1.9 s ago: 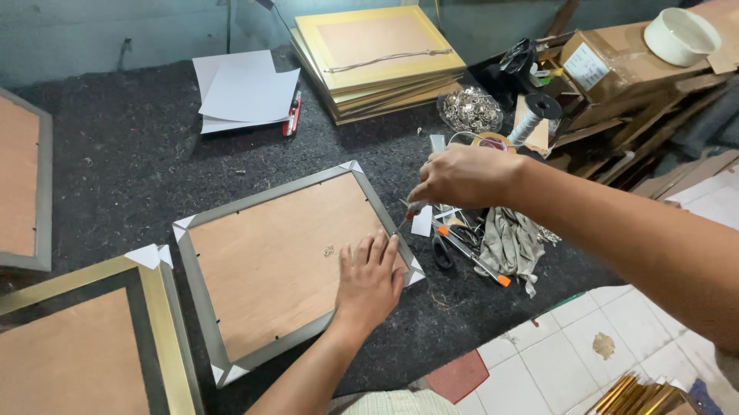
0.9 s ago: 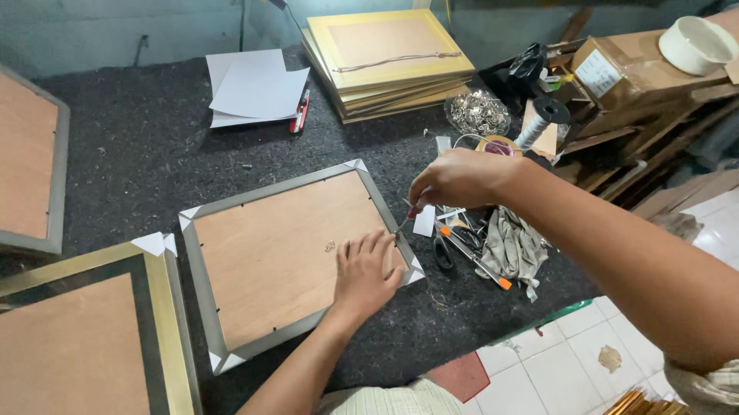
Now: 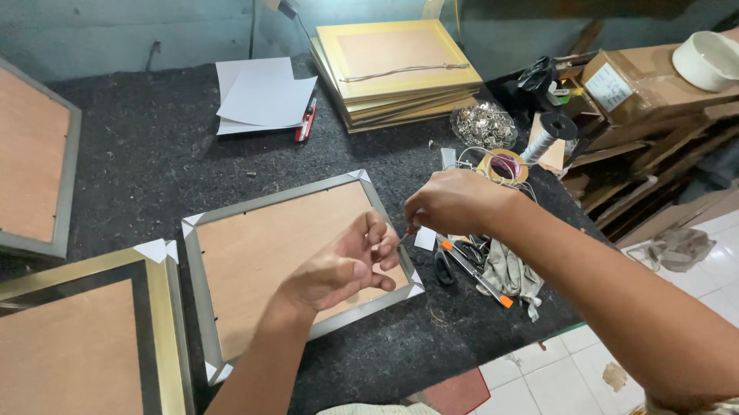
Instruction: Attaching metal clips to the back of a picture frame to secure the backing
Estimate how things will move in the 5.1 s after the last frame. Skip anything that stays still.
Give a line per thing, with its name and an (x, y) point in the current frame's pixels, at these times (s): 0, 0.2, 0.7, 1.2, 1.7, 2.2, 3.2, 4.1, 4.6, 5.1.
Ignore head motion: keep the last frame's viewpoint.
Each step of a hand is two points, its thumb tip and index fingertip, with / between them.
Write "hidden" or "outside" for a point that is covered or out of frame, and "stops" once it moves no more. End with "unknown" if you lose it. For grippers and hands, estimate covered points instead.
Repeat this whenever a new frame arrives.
red and clear handled screwdriver: (412, 227) (410, 223) (414, 221) (416, 215) (441, 223) (440, 221) (428, 223) stops
small gray picture frame with white corner protectors: (300, 271) (300, 271) (309, 269) (319, 261) (319, 260) (315, 262) (312, 268) stops
left hand: (365, 273)/(375, 240) (331, 274)/(349, 227) (419, 296)/(402, 247) (422, 298)/(411, 247) (428, 300)/(417, 249) (425, 302)/(412, 250) (421, 304)/(404, 253) stops
right hand: (417, 218)/(414, 228) (410, 215)/(409, 223) (412, 208)/(416, 207) (408, 197)/(415, 197) (443, 213)/(446, 209) (445, 217)/(442, 224) (426, 206)/(435, 209) (445, 208)/(426, 207) (431, 205)/(435, 205) (430, 224)/(424, 221)

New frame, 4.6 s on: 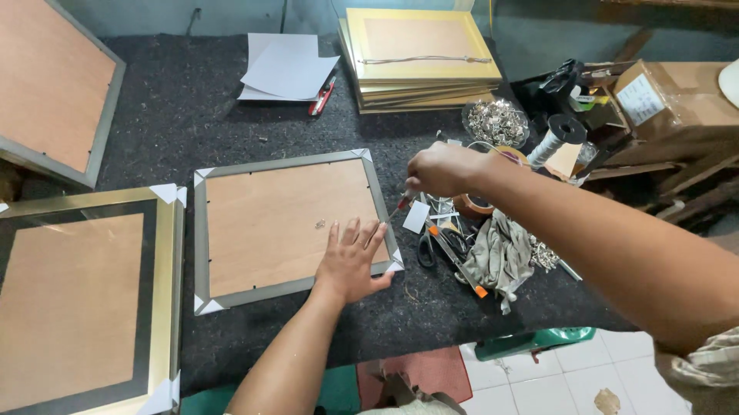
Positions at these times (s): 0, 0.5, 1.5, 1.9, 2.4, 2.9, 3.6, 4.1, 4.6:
right hand: (408, 184)/(414, 186) (403, 201)/(399, 199) (401, 200)/(413, 195) (400, 200)/(404, 208) (418, 183)/(400, 185) (416, 188)/(417, 176) (430, 205)/(425, 189) (411, 184)/(418, 199) (397, 206)/(401, 211)

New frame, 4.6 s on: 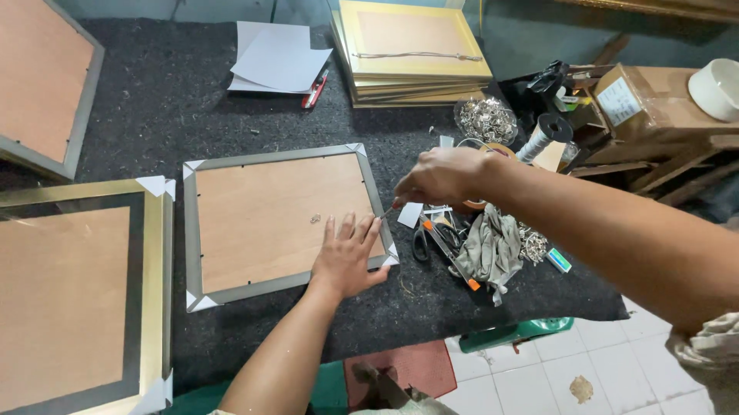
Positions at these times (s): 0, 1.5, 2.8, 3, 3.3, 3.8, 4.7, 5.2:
right hand: (399, 199)/(401, 205) (398, 184)/(403, 188) (411, 191)/(407, 196) (402, 180)/(415, 191) (425, 198)/(409, 178) (403, 177)/(423, 192) (421, 196)/(406, 183) (407, 179)/(411, 190)

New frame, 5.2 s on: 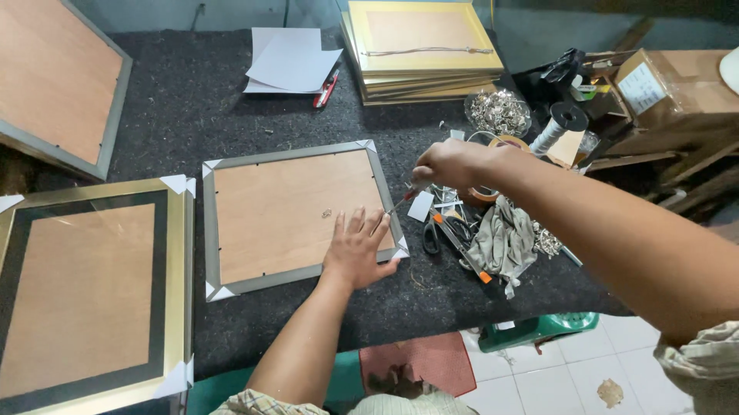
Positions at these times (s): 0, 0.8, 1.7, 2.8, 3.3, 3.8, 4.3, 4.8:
right hand: (416, 172)/(421, 183) (424, 178)/(449, 194) (433, 184)/(419, 188) (428, 187)/(437, 180) (408, 166)/(433, 188) (409, 174)/(418, 184) (425, 186)/(410, 191) (424, 172)/(409, 171)

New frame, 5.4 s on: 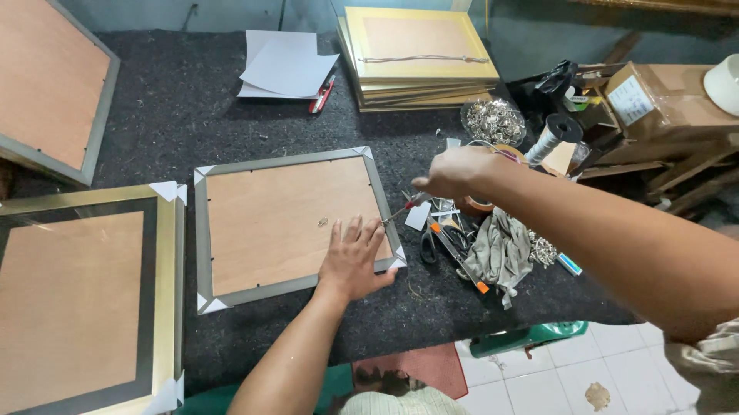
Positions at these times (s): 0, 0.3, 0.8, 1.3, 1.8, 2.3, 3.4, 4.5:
red and clear handled screwdriver: (412, 202) (406, 202) (410, 198) (393, 198) (415, 196) (422, 194) (424, 186) (427, 189)
small gray picture frame with white corner protectors: (296, 227) (296, 227) (296, 227) (293, 228) (311, 217) (317, 214) stops
left hand: (392, 274)/(381, 229) (393, 274)/(386, 227) (392, 272)/(384, 223) (390, 274)/(383, 227) (386, 267)/(378, 226) (408, 264)/(404, 215) stops
right hand: (409, 188)/(446, 196) (418, 195)/(407, 201) (420, 197)/(422, 178) (387, 188)/(385, 194) (427, 196)/(413, 185) (438, 188)/(442, 193) (429, 182)/(430, 181) (429, 178)/(436, 189)

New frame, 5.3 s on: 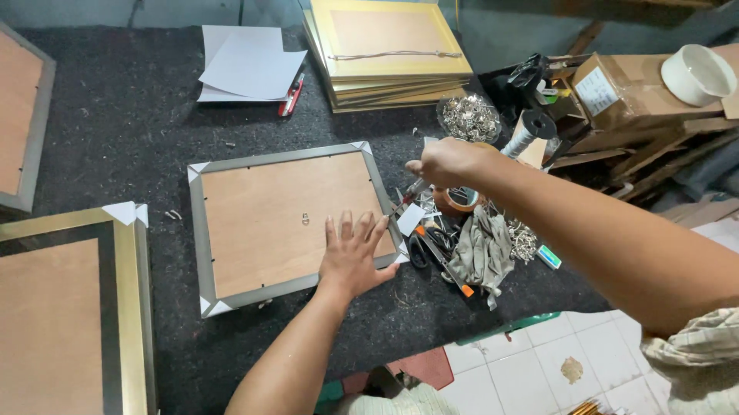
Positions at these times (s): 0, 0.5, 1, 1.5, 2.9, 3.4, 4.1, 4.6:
right hand: (401, 172)/(427, 180) (421, 198)/(414, 204) (431, 183)/(413, 187) (439, 175)/(451, 180) (438, 200)/(423, 184) (416, 179)/(425, 188) (417, 182)/(440, 192) (415, 175)/(426, 185)

